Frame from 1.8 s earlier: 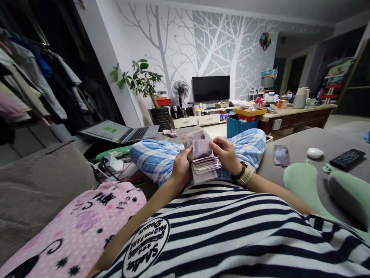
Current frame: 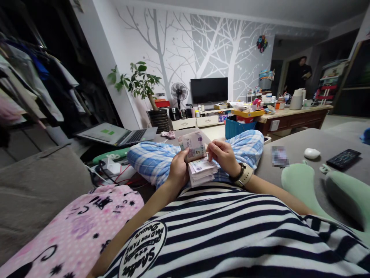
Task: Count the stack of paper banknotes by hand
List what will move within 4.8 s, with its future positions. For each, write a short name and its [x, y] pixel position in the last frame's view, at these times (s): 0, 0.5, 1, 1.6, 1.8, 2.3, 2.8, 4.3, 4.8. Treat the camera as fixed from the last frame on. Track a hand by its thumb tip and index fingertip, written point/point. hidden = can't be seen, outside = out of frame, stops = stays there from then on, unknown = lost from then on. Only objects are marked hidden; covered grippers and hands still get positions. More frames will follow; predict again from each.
left hand: [190, 148]/[192, 148] [195, 152]/[194, 148] [192, 148]/[194, 149] [193, 149]/[193, 150] [195, 151]/[196, 149] [197, 151]/[198, 150] [191, 149]/[193, 148] [196, 149]/[197, 150] [192, 147]/[196, 147]

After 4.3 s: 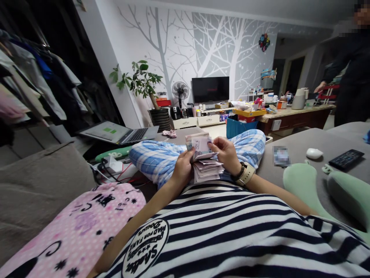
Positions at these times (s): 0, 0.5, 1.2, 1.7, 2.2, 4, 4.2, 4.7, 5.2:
right hand: [208, 144]/[214, 149] [208, 145]/[212, 148] [208, 144]/[214, 150] [204, 151]/[209, 154] [205, 149]/[210, 152] [207, 147]/[209, 152] [204, 151]/[209, 157] [210, 142]/[211, 154] [205, 148]/[212, 152]

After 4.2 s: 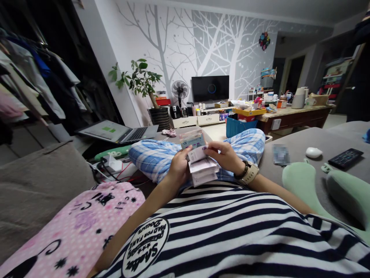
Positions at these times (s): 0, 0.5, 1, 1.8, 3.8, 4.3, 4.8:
right hand: [204, 151]/[209, 156] [210, 141]/[210, 153] [204, 147]/[212, 152] [206, 149]/[209, 152] stops

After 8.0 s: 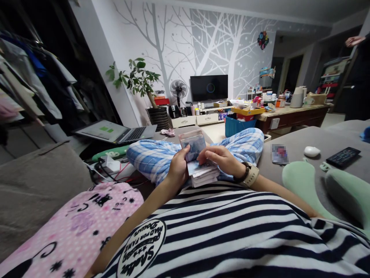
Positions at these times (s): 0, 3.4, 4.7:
right hand: [204, 153]/[201, 163] [246, 166]/[218, 156] [209, 145]/[206, 153]

